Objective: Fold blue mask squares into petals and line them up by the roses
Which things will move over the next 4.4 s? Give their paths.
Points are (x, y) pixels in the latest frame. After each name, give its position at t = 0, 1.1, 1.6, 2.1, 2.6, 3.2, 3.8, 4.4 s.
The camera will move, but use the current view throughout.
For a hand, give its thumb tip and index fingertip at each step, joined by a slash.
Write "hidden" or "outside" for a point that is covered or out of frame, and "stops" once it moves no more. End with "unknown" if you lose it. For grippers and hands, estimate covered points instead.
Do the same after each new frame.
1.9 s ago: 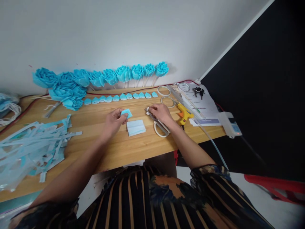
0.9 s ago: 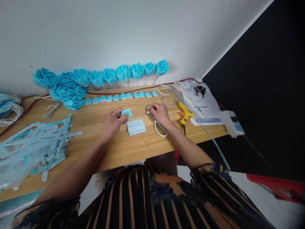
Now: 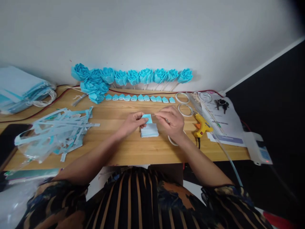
right hand: (158, 115)/(153, 115) (153, 119)/(147, 120) (155, 121)/(145, 120) (150, 117)/(145, 111) (152, 119)/(148, 117) (151, 120)/(148, 120) (154, 118)/(153, 119) (153, 119)/(150, 120)

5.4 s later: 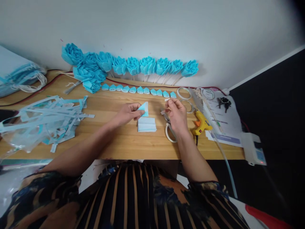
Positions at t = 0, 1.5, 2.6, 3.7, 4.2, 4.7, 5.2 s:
right hand: (168, 101)/(167, 102) (152, 120)/(147, 106) (149, 127)/(144, 108) (160, 108)/(151, 111) (161, 108)/(149, 110) (159, 110)/(148, 111) (158, 110)/(147, 111)

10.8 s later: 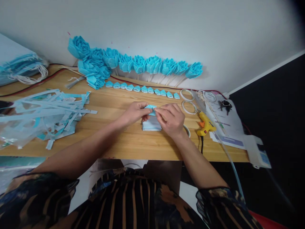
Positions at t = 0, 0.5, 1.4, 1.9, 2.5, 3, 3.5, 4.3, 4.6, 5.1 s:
blue mask square (petal): (151, 110) (148, 107) (154, 106) (156, 108) (156, 108) (156, 108) (155, 108) (159, 112) stops
left hand: (153, 111)/(150, 114) (149, 107)/(148, 110) (156, 112)/(152, 114) (158, 113)/(152, 116) (156, 112)/(151, 116) (156, 113)/(151, 117) (156, 112)/(150, 118) (158, 115)/(153, 122) stops
right hand: (157, 112)/(152, 111) (157, 114)/(149, 110) (159, 107)/(154, 99) (158, 108)/(156, 100) (174, 114)/(170, 113) (172, 114)/(169, 115) (172, 115)/(170, 115) (173, 114)/(169, 113) (169, 113)/(164, 112) (167, 113)/(162, 113)

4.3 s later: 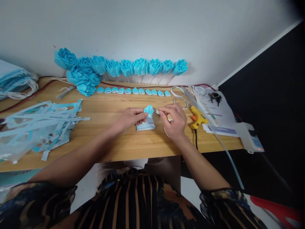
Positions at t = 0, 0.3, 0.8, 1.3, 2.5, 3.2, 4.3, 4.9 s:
left hand: (148, 114)/(144, 121) (148, 115)/(144, 121) (148, 114)/(144, 121) (147, 113)/(144, 121) (146, 110)/(143, 117) (147, 111)/(143, 115) (145, 109)/(141, 112) (145, 106)/(141, 110)
right hand: (162, 111)/(158, 110) (158, 111)/(153, 110) (156, 111)/(152, 111) (157, 110)/(153, 110) (154, 112)/(148, 109) (147, 110)/(145, 99) (149, 109)/(146, 99) (146, 112)/(144, 101)

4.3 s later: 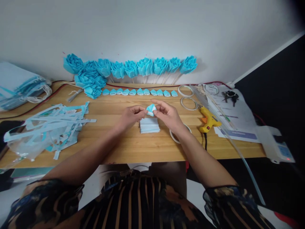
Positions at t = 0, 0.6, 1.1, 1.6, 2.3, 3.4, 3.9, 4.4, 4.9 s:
blue mask square (petal): (151, 110) (150, 110) (149, 108) (150, 105) (149, 105) (147, 103) (143, 98) (139, 97) (142, 100)
left hand: (150, 112)/(146, 115) (149, 109)/(145, 113) (150, 112)/(145, 115) (147, 109)/(146, 112) (146, 110)/(144, 113) (144, 108)/(142, 111) (139, 103)/(138, 106) (136, 101)/(136, 104) (136, 101)/(136, 104)
right hand: (153, 111)/(151, 101) (150, 115)/(148, 103) (151, 113)/(149, 103) (153, 110)/(151, 102) (154, 108)/(150, 102) (171, 100)/(168, 105) (171, 101)/(168, 100) (169, 103)/(168, 100) (168, 103)/(166, 101)

